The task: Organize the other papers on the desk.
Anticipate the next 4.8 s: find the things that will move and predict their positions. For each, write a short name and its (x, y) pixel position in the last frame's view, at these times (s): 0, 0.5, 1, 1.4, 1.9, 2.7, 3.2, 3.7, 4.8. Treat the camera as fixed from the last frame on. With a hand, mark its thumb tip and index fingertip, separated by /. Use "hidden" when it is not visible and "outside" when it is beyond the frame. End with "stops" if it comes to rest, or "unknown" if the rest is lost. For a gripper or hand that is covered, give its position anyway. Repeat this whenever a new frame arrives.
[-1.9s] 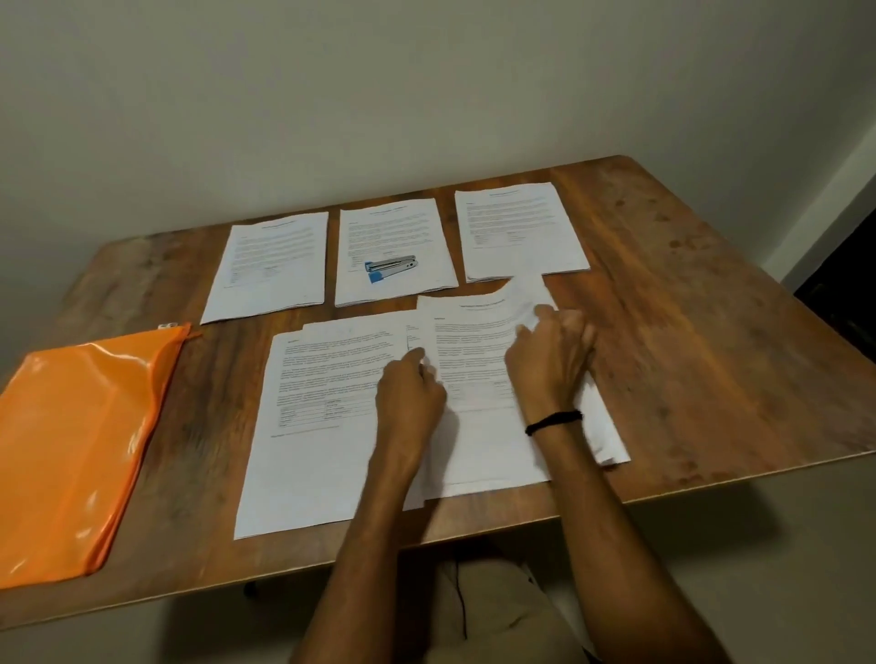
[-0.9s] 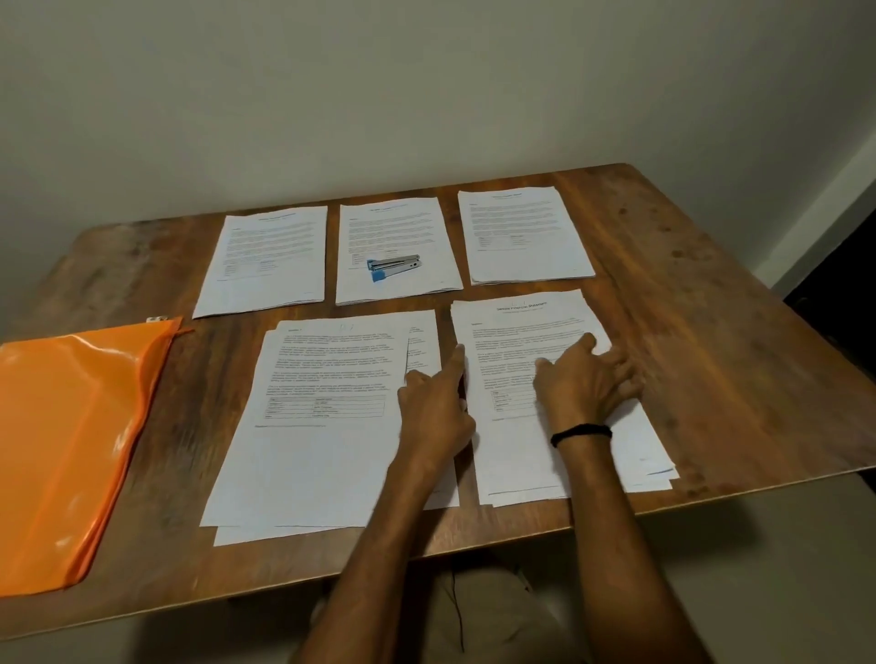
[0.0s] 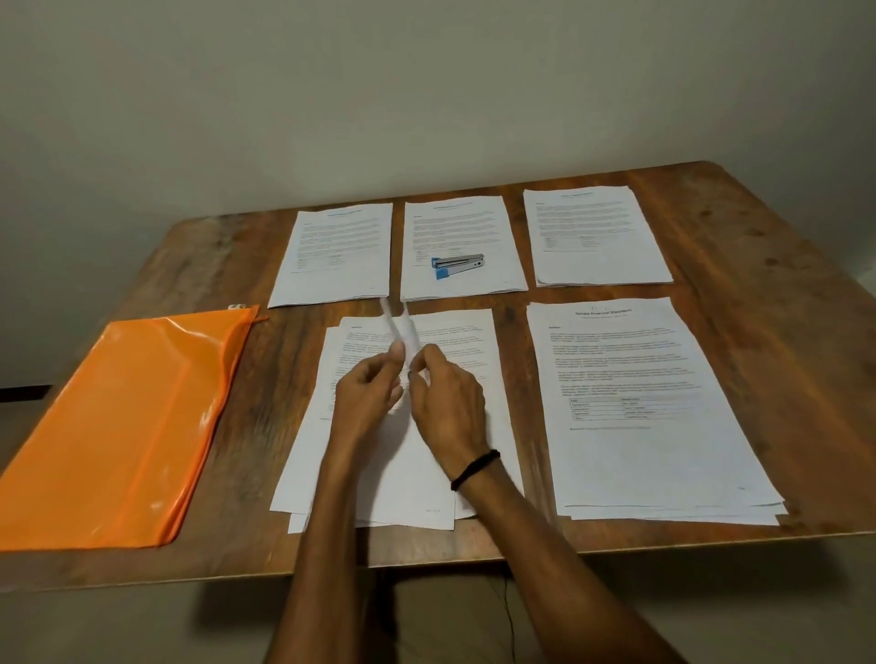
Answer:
loose printed sheets: (363, 424) (354, 426) (297, 432) (314, 430) (339, 531) (352, 425) (437, 405) (433, 415) (422, 413)
single printed sheet: hidden (424, 367) (460, 378) (547, 284) (363, 415) (355, 421) (436, 402) (433, 412) (422, 410)
left hand: (401, 347)/(401, 355) (375, 367)/(380, 376) (359, 349)/(359, 343) (390, 373)/(383, 355) (270, 359)/(286, 386) (319, 385)/(298, 400) (378, 370)/(381, 379) (380, 379)/(362, 368) (575, 420)/(559, 382)
right hand: (404, 372)/(414, 367) (430, 382)/(435, 365) (517, 355)/(501, 327) (620, 300)/(612, 270) (425, 396)/(416, 377) (393, 393)/(433, 345) (484, 358)/(500, 319) (495, 373)/(504, 356) (686, 383)/(667, 358)

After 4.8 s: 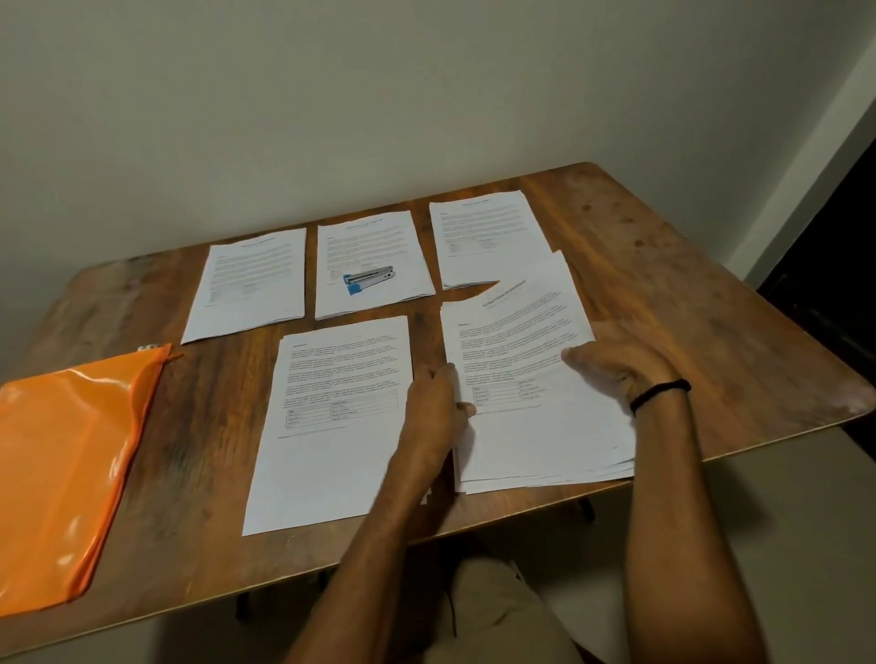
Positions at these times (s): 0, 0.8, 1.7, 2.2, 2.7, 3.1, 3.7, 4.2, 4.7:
stack of printed papers with title page: (534, 376) (339, 394) (350, 414) (352, 412) (355, 414) (330, 362) (344, 306) (340, 314) (345, 314)
left hand: (478, 404)/(461, 373) (288, 402)/(283, 377) (298, 423)/(271, 404) (295, 420)/(279, 400) (297, 418)/(279, 397) (287, 362)/(277, 365) (296, 339)/(262, 324) (300, 348)/(293, 329) (311, 341)/(309, 322)
right hand: (565, 356)/(550, 337) (370, 374)/(374, 353) (374, 367)/(375, 368) (392, 380)/(396, 372) (376, 366)/(389, 349) (358, 349)/(370, 316) (389, 324)/(423, 285) (387, 317)/(399, 291) (377, 330)/(380, 290)

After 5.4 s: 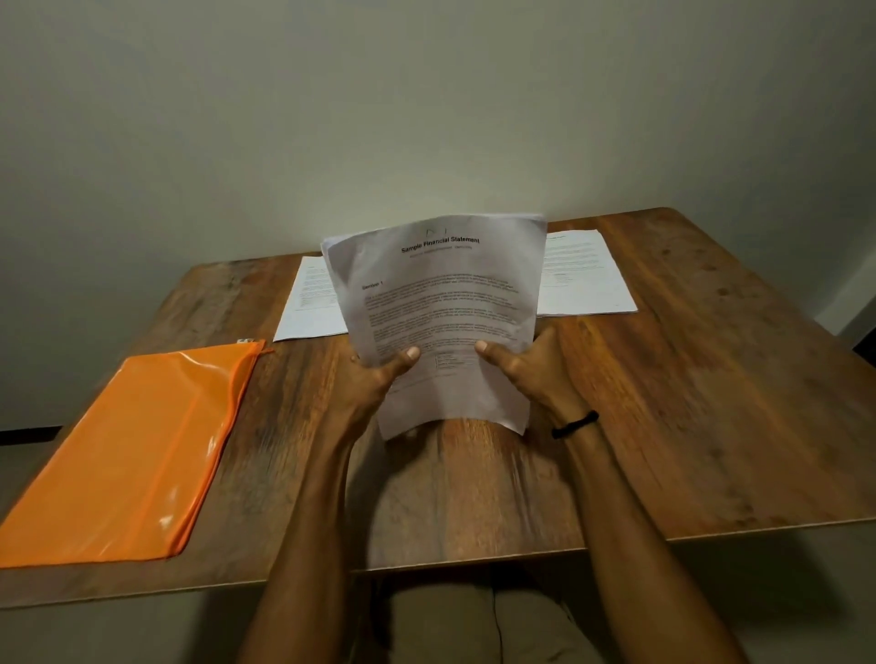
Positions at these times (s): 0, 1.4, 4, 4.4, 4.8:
stack of printed papers with title page: (443, 323) (438, 322) (448, 414) stops
right hand: (479, 343)/(482, 321) (472, 348)/(478, 331) (484, 365)/(476, 357) stops

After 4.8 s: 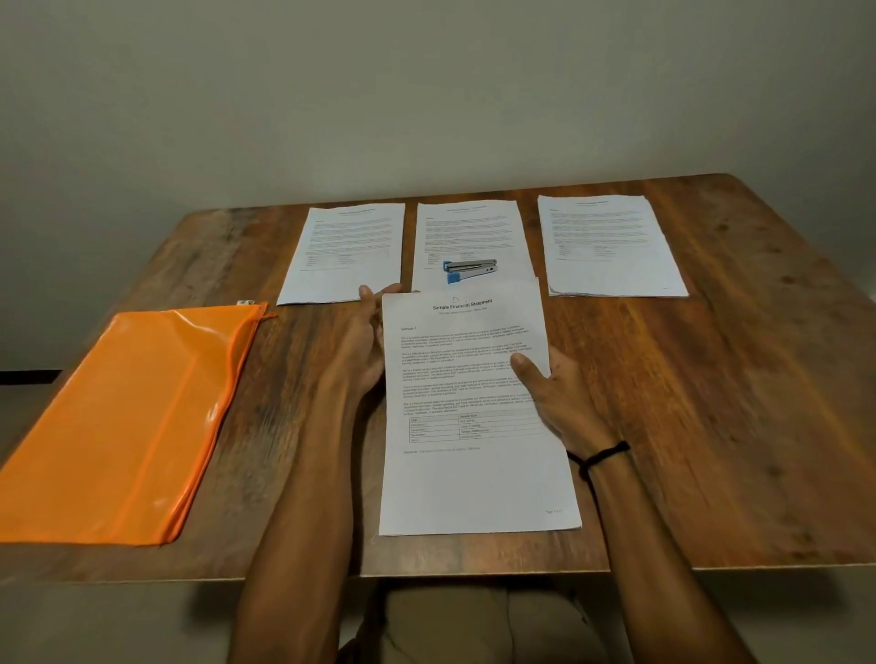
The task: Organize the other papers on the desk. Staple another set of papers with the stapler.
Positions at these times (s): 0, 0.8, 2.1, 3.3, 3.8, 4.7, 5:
small blue and silver stapler: (469, 270) (469, 270) (454, 244) (441, 306) (433, 316) (429, 320) (440, 315)
left hand: (373, 287)/(402, 294) (392, 296)/(405, 308) (398, 311)/(416, 319) (400, 312)/(415, 315) (405, 313)/(419, 312) (437, 328)/(423, 322) (428, 317)/(426, 314)
right hand: (516, 358)/(507, 343) (511, 361)/(504, 343) (454, 256)/(461, 247) (439, 316)/(429, 297) (434, 328)/(424, 296) (434, 326)/(409, 292) (439, 319)/(423, 282)

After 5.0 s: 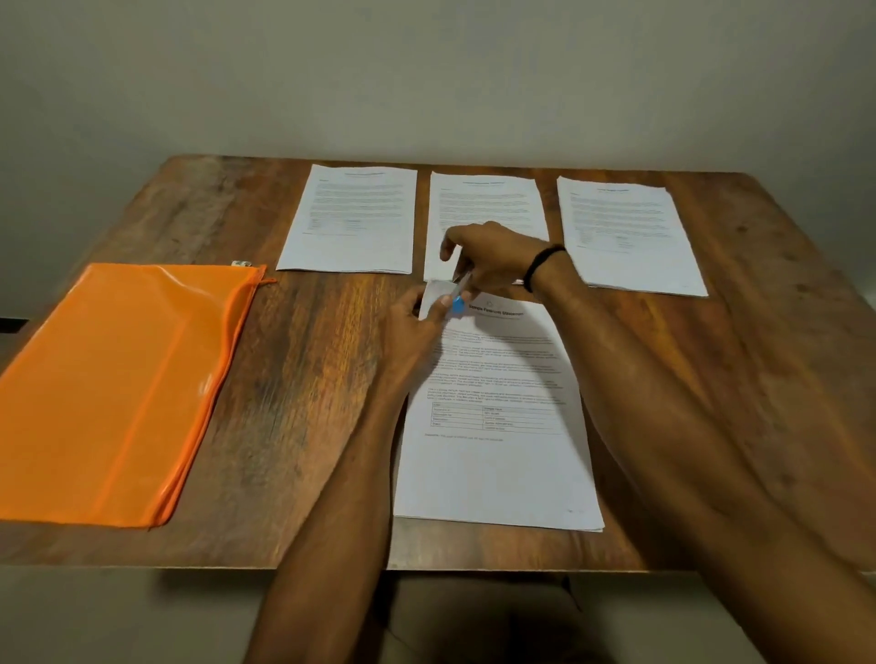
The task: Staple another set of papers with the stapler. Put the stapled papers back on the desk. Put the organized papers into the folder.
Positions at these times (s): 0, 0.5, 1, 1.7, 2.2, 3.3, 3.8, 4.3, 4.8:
stack of printed papers with title page: (495, 400) (498, 403) (516, 435) (553, 373) (663, 249) (775, 242) (775, 256) stops
small blue and silver stapler: (461, 296) (614, 323) (568, 271) (542, 268) (525, 265) stops
orange zip folder: (115, 390) (115, 390) (115, 390) (115, 390) (115, 390) (115, 390) (115, 390) (249, 436) (428, 446)
left hand: (450, 297)/(446, 294) (435, 303)/(441, 296) (449, 305)/(450, 314) (475, 256)/(472, 257) (577, 155)/(579, 156) (670, 280)/(638, 249) (394, 331)/(345, 315) (405, 444)/(341, 431) (565, 474)/(514, 453)
right hand: (460, 301)/(445, 259) (600, 327)/(643, 305) (570, 281)/(577, 265) (640, 244)/(615, 254) (732, 298)/(728, 282) (736, 296)/(769, 277) (694, 331)/(735, 329) (638, 348)/(661, 340) (539, 367)/(545, 386)

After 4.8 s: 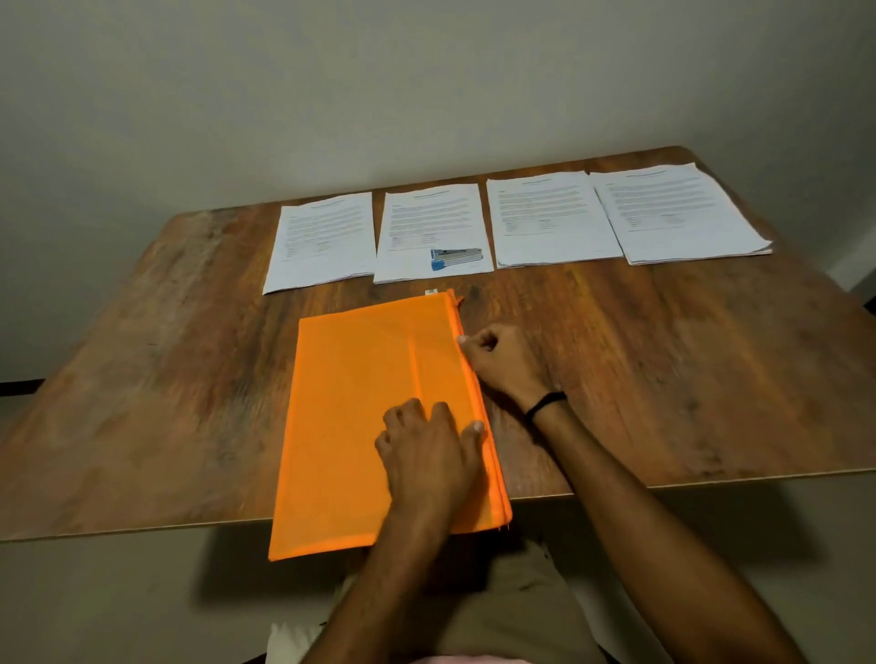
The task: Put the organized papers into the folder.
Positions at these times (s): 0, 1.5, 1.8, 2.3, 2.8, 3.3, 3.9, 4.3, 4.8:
stack of printed papers with title page: (673, 212) (674, 207) (670, 209) (698, 205) (614, 247) (618, 290) (606, 349) (612, 349) (612, 364)
orange zip folder: (383, 422) (397, 385) (397, 385) (397, 385) (397, 385) (408, 396) (389, 387) stops
left hand: (476, 419)/(440, 411) (657, 283)/(640, 255) (658, 284)/(643, 261) (621, 194)/(625, 223) (557, 254)/(555, 225) (520, 337)/(474, 326) (476, 336)/(461, 348) (477, 332)/(471, 347) (485, 330)/(457, 338)
right hand: (460, 337)/(470, 353) (672, 231)/(764, 225) (664, 241)/(743, 226) (710, 265)/(722, 253) (687, 245)/(655, 239) (649, 302)/(644, 282) (640, 352)/(629, 339) (649, 351)/(638, 338) (646, 360)/(632, 345)

